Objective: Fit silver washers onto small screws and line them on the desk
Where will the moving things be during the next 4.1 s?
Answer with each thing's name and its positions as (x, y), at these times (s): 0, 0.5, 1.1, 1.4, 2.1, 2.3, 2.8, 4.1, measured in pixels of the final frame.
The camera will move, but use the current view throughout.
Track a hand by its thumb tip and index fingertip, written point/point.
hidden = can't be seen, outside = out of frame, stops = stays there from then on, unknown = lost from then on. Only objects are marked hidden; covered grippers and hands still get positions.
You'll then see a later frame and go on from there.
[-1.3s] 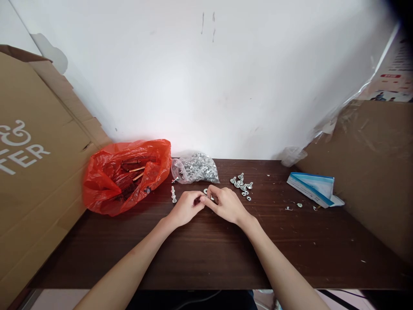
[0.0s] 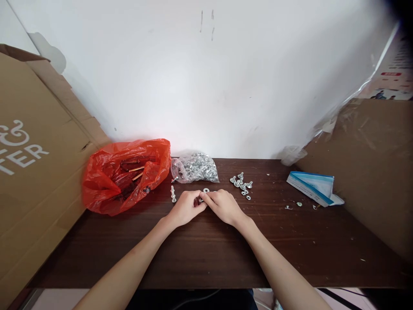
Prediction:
small silver screw: (200, 201) (205, 192) (206, 191) (206, 191) (206, 191) (205, 194) (200, 191) (204, 189)
left hand: (206, 202)/(201, 206) (205, 192)/(206, 190) (206, 193)/(207, 192) (206, 192)/(206, 192) (208, 195)/(208, 188) (208, 199)/(210, 193) (201, 193)/(200, 191) (204, 190)/(201, 185)
right hand: (202, 193)/(208, 207) (208, 187)/(212, 201) (209, 186)/(216, 200) (209, 185)/(218, 200) (208, 187)/(214, 201) (208, 187)/(212, 201) (204, 192)/(203, 192) (208, 190)/(205, 188)

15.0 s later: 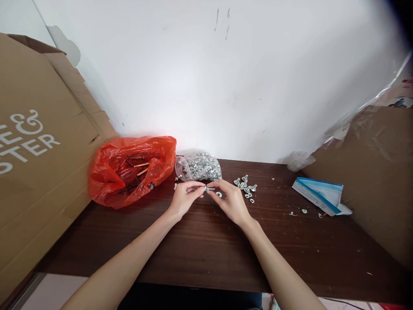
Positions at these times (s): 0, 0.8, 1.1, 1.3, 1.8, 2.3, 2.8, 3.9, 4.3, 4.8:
left hand: (207, 189)/(206, 186) (208, 190)/(206, 185) (208, 188)/(206, 185) (208, 190)/(206, 185) (208, 190)/(206, 184) (209, 190)/(208, 188) (210, 191)/(211, 189) (200, 187)/(196, 201) stops
right hand: (210, 191)/(206, 187) (209, 191)/(206, 188) (209, 191)/(206, 189) (209, 191)/(206, 188) (210, 190)/(207, 187) (209, 193)/(208, 197) (211, 189)/(216, 203) (204, 195)/(203, 192) stops

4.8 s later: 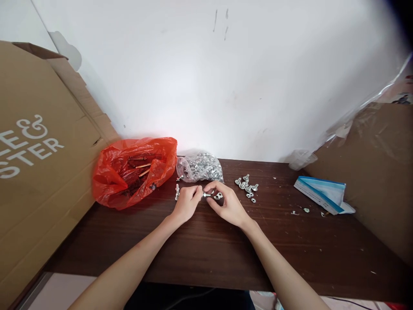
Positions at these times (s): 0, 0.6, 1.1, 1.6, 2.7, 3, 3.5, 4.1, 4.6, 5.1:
right hand: (209, 197)/(205, 191) (207, 196)/(204, 189) (206, 195)/(203, 193) (207, 196)/(205, 190) (207, 197)/(204, 182) (208, 196)/(205, 183) (208, 196)/(205, 182) (218, 194)/(205, 199) (219, 192)/(203, 193) (219, 193)/(202, 192)

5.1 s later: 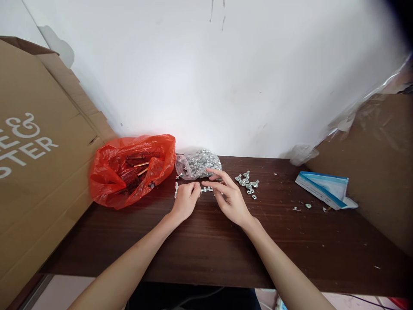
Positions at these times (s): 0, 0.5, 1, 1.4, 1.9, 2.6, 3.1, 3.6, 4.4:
right hand: (219, 191)/(201, 190) (221, 190)/(204, 192) (219, 189)/(203, 187) (220, 190)/(203, 190) (220, 193)/(206, 198) (219, 192)/(204, 192) (220, 191)/(204, 193) (220, 191)/(205, 191) (220, 192)/(206, 195)

